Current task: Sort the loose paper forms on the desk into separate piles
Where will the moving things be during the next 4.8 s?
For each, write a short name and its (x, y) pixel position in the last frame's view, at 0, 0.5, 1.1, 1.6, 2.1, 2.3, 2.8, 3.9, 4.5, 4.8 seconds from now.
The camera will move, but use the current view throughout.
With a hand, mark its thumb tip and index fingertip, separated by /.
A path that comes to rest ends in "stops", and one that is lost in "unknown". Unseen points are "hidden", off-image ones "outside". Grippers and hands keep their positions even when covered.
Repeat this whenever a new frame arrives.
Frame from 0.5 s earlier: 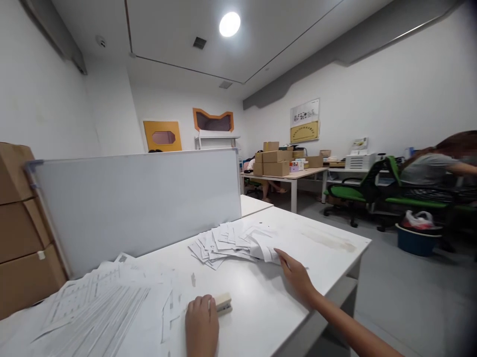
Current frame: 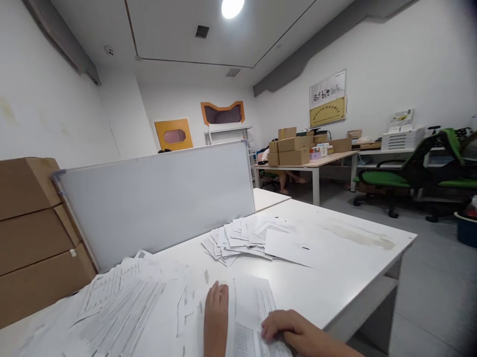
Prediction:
cream stapler: (234, 299) (233, 297) (233, 301) (232, 302) (232, 303) (233, 302) (236, 307) (241, 306) stops
paper form with gray text blocks: (252, 312) (262, 298) (258, 295) (256, 297) (255, 299) (256, 297) (254, 297) (247, 296) (254, 297) (256, 296)
left hand: (222, 303)/(229, 287) (230, 305)/(235, 294) (228, 310)/(237, 300) (229, 311)/(236, 299) (226, 313)/(233, 297) (225, 312)/(234, 297) (228, 316)/(240, 303) (237, 300)/(240, 300) (237, 298)/(240, 295) (237, 298)/(240, 296)
right hand: (281, 334)/(268, 347) (257, 345)/(243, 309) (254, 342)/(239, 308) (248, 343)/(233, 310) (244, 344)/(230, 316) (240, 345)/(228, 313) (246, 346)/(229, 331) (246, 354)/(227, 321) (246, 350)/(233, 317) (246, 349)/(233, 314)

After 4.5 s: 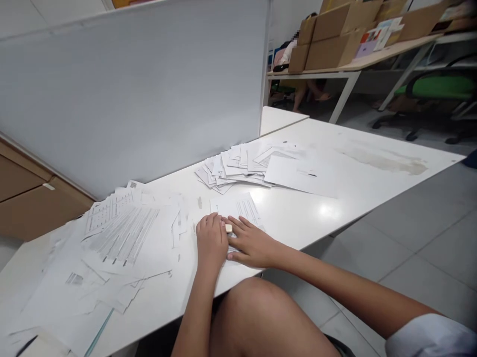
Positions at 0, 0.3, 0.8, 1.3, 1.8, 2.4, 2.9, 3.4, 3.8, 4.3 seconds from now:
paper form with gray text blocks: (238, 220) (240, 220) (243, 224) (305, 225) (167, 208) (135, 248) stops
white paper form with black mark: (297, 175) (297, 175) (297, 175) (297, 175) (297, 175) (297, 175) (291, 170) (253, 245) (256, 248) (241, 244)
left hand: (221, 222)/(224, 218) (221, 222)/(224, 219) (215, 223)/(223, 225) (214, 224)/(222, 227) unknown
right hand: (227, 258)/(217, 235) (227, 257)/(217, 232) (237, 264)/(223, 239) (304, 255)/(286, 240) (164, 241)/(154, 220) (263, 194)/(259, 175) (309, 189)/(304, 185) (286, 251)/(277, 256) (291, 253)/(284, 259) (273, 252)/(263, 255)

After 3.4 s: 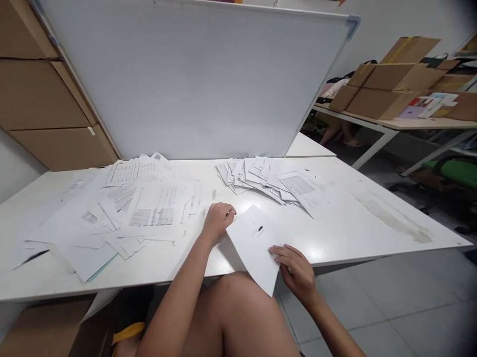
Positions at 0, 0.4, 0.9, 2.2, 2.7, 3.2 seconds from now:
white paper form with black mark: (255, 246) (258, 249) (244, 241) hidden (162, 211) (162, 211)
left hand: (231, 212)/(235, 218) (227, 210)/(233, 216) (232, 212)/(237, 215) (237, 213)/(226, 197) unknown
right hand: (284, 261)/(275, 262) (288, 264)/(281, 267) (272, 258)/(262, 257) unknown

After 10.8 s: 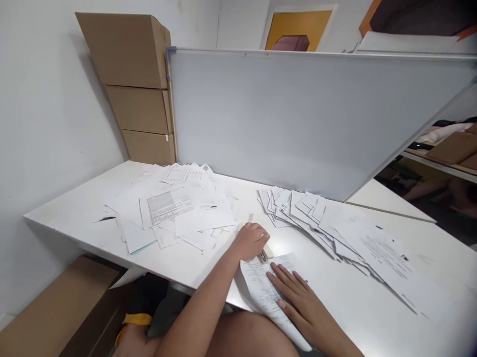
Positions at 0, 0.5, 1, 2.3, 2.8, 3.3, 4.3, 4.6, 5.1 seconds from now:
densely printed paper form: (274, 295) (273, 293) (271, 288) (274, 295) (271, 298) (268, 300) (263, 292) (262, 290) (257, 279)
right hand: (278, 302)/(266, 275) (277, 296)/(270, 266) (275, 286)/(269, 260) (272, 296)/(271, 267) (270, 300)/(267, 270) (265, 291)/(264, 262) unknown

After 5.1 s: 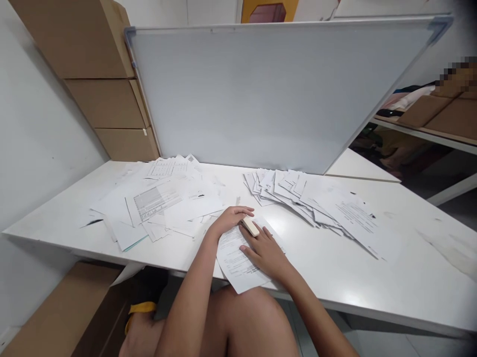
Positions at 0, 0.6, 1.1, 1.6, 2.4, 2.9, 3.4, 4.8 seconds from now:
cream stapler: (250, 226) (248, 228) (252, 232) (258, 230) (253, 235) (252, 236) (241, 221) hidden
densely printed paper form: (244, 256) (243, 254) (247, 263) (248, 259) (246, 261) (249, 265) (247, 262) (245, 267)
left hand: (246, 216)/(256, 218) (246, 221)/(252, 220) (268, 204)/(276, 203) (270, 225)/(276, 227) (272, 225)/(276, 226) (273, 227)/(277, 228) (269, 223)/(279, 212) unknown
right hand: (242, 246)/(239, 227) (241, 246)/(237, 225) (242, 247)/(238, 230) (244, 247)/(239, 230) (246, 247)/(240, 234) (246, 249)/(241, 236) (246, 246)/(241, 242) (250, 246)/(242, 245)

